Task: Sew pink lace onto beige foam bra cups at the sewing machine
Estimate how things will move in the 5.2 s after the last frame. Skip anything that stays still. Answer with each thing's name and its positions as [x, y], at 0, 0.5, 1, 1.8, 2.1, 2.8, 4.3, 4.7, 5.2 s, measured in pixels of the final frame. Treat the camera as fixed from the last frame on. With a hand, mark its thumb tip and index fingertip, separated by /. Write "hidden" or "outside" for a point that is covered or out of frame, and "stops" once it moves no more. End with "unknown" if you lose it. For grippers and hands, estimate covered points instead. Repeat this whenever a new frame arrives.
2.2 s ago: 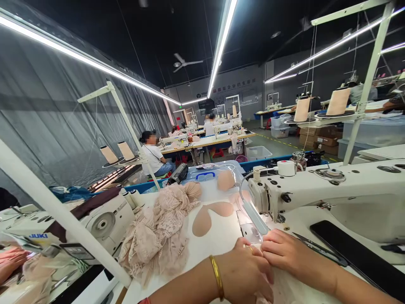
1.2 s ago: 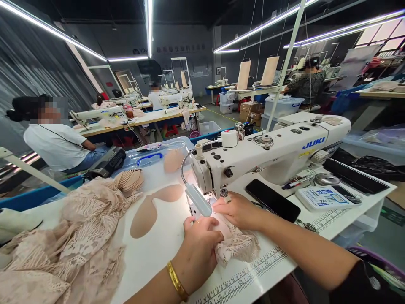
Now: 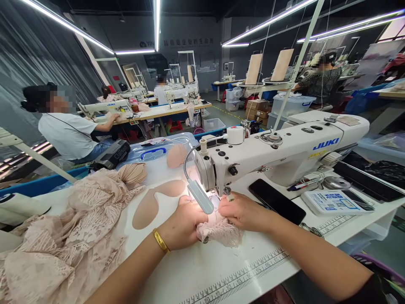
pink lace-covered bra cup: [218, 225] [217, 222] [214, 216] [208, 215] [212, 214] [212, 218] [213, 215] [209, 211] [208, 212]
left hand: [203, 227]/[201, 234] [202, 226]/[205, 229] [197, 220]/[200, 223] [205, 224]/[199, 224] [205, 220]/[203, 220] [205, 247]/[204, 233] [193, 219]/[203, 220] [192, 220]/[202, 220] [193, 221]/[205, 220]
right hand: [230, 212]/[233, 220] [232, 209]/[233, 216] [227, 201]/[223, 204] [217, 217]/[221, 221] [232, 203]/[221, 209] [229, 206]/[226, 211] [227, 205]/[221, 212] [226, 199]/[224, 204] [226, 201]/[226, 206]

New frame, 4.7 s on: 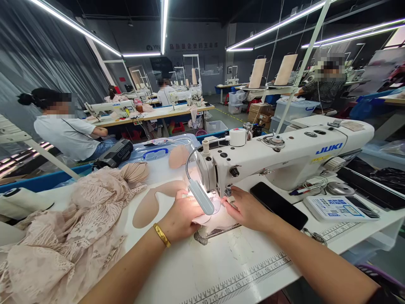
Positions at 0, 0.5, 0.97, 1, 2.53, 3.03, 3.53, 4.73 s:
pink lace-covered bra cup: [209, 213] [209, 213] [206, 211] [206, 211] [198, 199] [192, 186] [159, 199] [181, 202]
left hand: [192, 221]/[202, 221] [193, 222]/[206, 222] [198, 219]/[207, 219] [199, 219]/[207, 219] [207, 214]/[209, 217] [199, 169]/[195, 166] [180, 203]/[180, 209] [198, 215]/[209, 216]
right hand: [227, 201]/[225, 206] [227, 202]/[226, 208] [226, 204]/[224, 206] [226, 204]/[223, 206] [225, 207]/[218, 212] unknown

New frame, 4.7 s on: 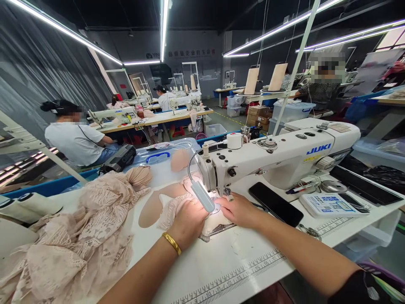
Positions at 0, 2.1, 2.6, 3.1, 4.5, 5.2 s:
pink lace piece: hidden [83, 230] outside hidden [194, 268] [204, 294]
dark thread snips: [258, 208] [258, 208] [258, 208] [245, 207] [274, 231] [274, 231]
left hand: [200, 214]/[210, 215] [91, 193]/[88, 189] [143, 290]/[156, 258] unknown

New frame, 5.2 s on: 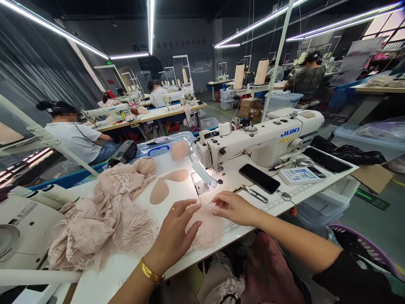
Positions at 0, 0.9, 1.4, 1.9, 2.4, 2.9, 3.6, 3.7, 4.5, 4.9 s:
pink lace piece: [206, 226] [199, 218] [221, 230] [221, 230] [183, 195] [187, 191] [189, 189] [188, 189] [187, 183] [183, 184]
beige foam bra cup: [177, 176] [179, 173] [194, 219] [204, 230] [190, 195] [201, 193] [203, 192] stops
left hand: [197, 220]/[203, 206] [182, 165]/[181, 168] [186, 210]/[179, 215] [205, 234]/[202, 236] [184, 210]/[191, 201] [203, 195]/[204, 201] [206, 191]/[210, 193] [206, 190]/[210, 191] [203, 185]/[206, 189] [200, 184]/[202, 187]
right hand: [213, 208]/[215, 206] [205, 193]/[209, 198] [210, 188]/[208, 198] [208, 210]/[208, 214] [204, 203]/[201, 209] [218, 191]/[214, 196] [218, 189]/[215, 193] stops

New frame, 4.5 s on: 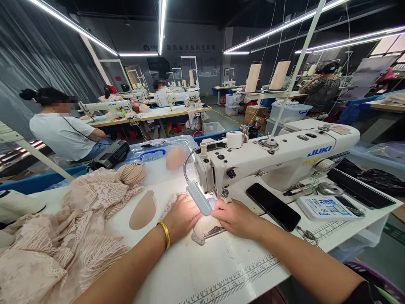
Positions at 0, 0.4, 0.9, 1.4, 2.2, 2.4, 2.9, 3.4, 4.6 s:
pink lace piece: [179, 207] [174, 208] [163, 252] [180, 285] [195, 274] [201, 269] [183, 258] outside [233, 250]
beige foam bra cup: [204, 218] [201, 219] [187, 243] [210, 296] [208, 265] [212, 262] [200, 252] [209, 255] [219, 231]
left hand: [200, 210]/[203, 215] [196, 207]/[198, 211] [205, 298]/[215, 286] [198, 296]/[201, 256] [187, 243]/[198, 234] [200, 247]/[203, 233] [186, 235]/[187, 222] [209, 302]/outside [209, 246]/[221, 250]
right hand: [222, 215]/[215, 220] [220, 216]/[215, 221] [198, 256]/[199, 227] [221, 253]/[204, 231] [218, 271]/[219, 227] [226, 269]/[224, 227] [251, 248]/[245, 241] [214, 233]/[216, 240] [225, 209]/[218, 213]

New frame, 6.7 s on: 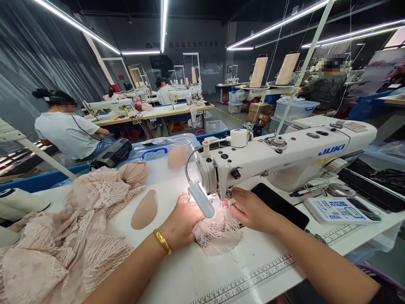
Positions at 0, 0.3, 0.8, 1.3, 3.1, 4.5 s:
pink lace piece: [218, 230] [208, 222] [206, 220] [208, 219] [211, 219] [207, 212]
beige foam bra cup: [215, 216] [210, 216] [204, 226] [211, 221] [214, 220] [210, 215]
left hand: [195, 227]/[207, 225] [201, 225]/[203, 220] [205, 273]/[206, 237] [195, 231]/[203, 236] [193, 223]/[203, 225] [198, 222]/[209, 220]
right hand: [232, 204]/[228, 207] [215, 241]/[212, 227] [226, 209]/[220, 213] [236, 219]/[231, 229] unknown

